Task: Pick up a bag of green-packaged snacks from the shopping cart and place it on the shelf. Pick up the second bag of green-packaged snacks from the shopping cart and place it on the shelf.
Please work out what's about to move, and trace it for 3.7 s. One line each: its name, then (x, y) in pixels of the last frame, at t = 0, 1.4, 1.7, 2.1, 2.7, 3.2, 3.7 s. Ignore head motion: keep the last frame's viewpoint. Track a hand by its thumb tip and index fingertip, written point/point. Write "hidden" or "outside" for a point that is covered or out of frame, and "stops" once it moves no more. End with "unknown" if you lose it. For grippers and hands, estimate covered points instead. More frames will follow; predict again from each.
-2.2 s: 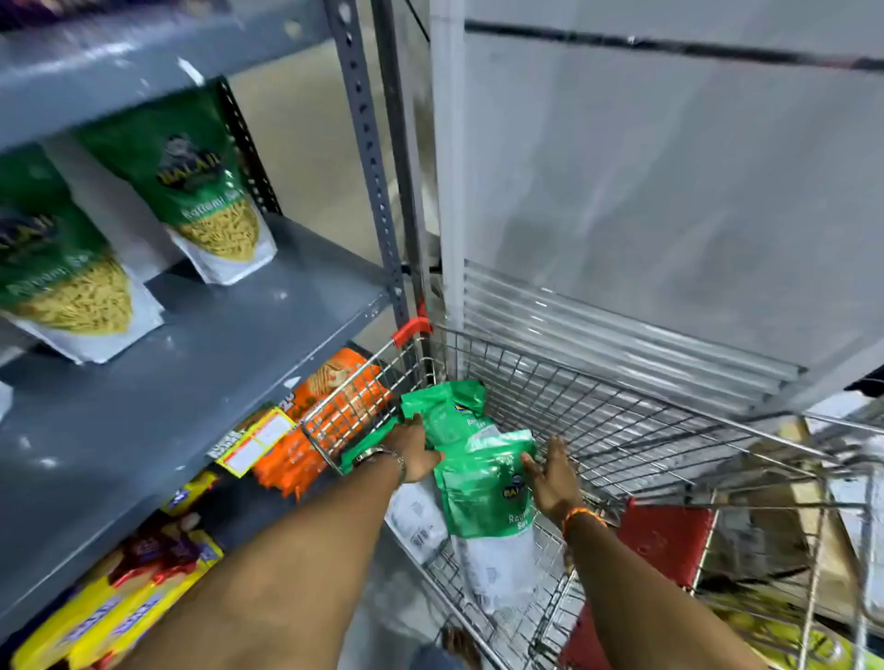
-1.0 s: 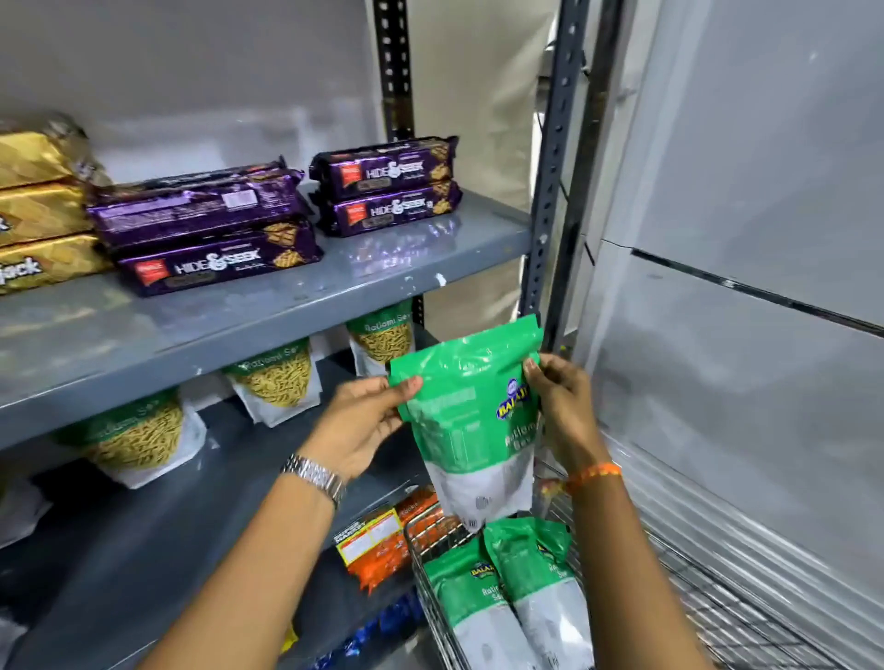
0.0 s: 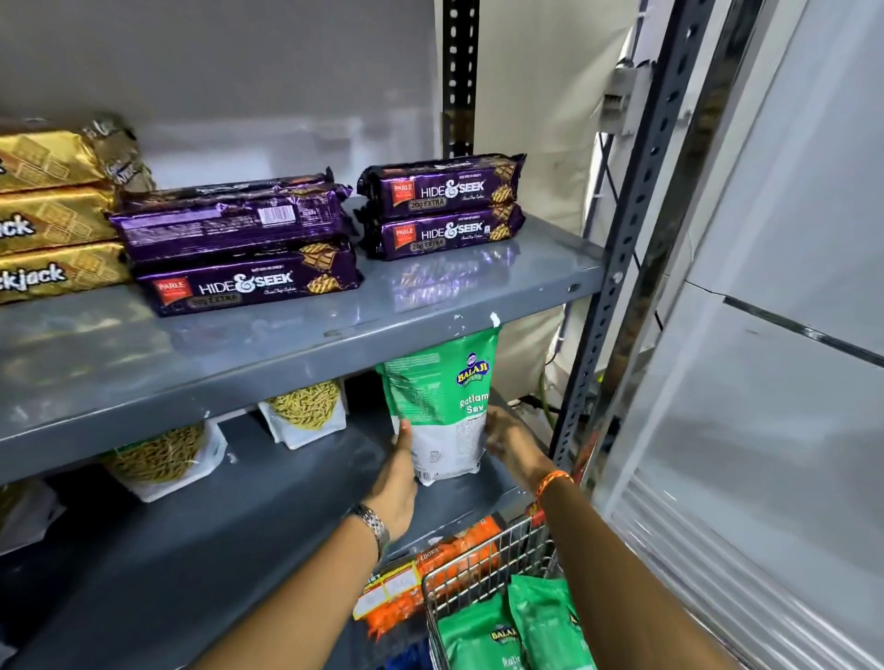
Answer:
green Balaji Ratlami Sev bag: (442, 402) (463, 403) stops
green Balaji Ratlami Sev bag: (550, 626) outside outside (579, 669) (440, 538) (314, 470) (323, 466)
left hand: (410, 421)/(429, 420) (541, 595)/(535, 605) (539, 598)/(526, 612) (537, 598)/(533, 609) (370, 484)/(382, 480) (253, 422)/(250, 423) (257, 477)/(313, 490)
right hand: (493, 429)/(465, 413) outside outside outside (455, 648)/(474, 542) (331, 546)/(359, 460) (356, 556)/(364, 473)

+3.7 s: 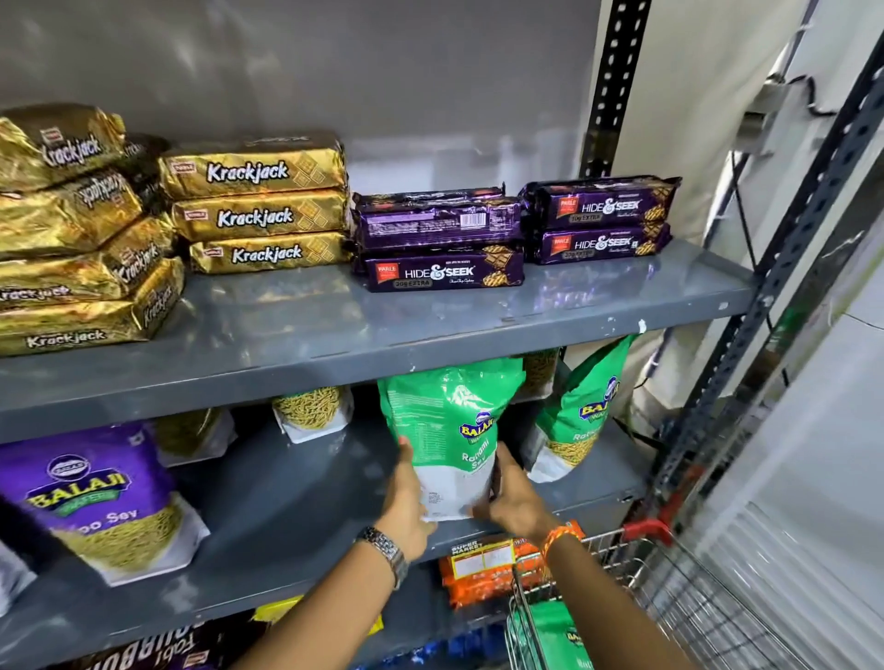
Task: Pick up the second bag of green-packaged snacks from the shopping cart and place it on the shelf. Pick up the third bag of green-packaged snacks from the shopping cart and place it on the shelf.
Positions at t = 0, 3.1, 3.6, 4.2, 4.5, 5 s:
green Balaji Ratlami Sev bag: (453, 435) (434, 432) stops
green Balaji Ratlami Sev bag: (550, 640) (363, 543) (289, 475) (304, 476) (292, 490) (286, 472)
left hand: (406, 433)/(444, 454) (308, 495)/(324, 493) (231, 421)/(238, 421) (236, 488)/(278, 486) (223, 518)/(245, 511) (300, 531)/(265, 488)
right hand: (469, 520)/(479, 451) (363, 636)/(389, 535) (304, 546)/(331, 475) (339, 568)/(330, 503) (343, 548)/(347, 480) (358, 566)/(349, 501)

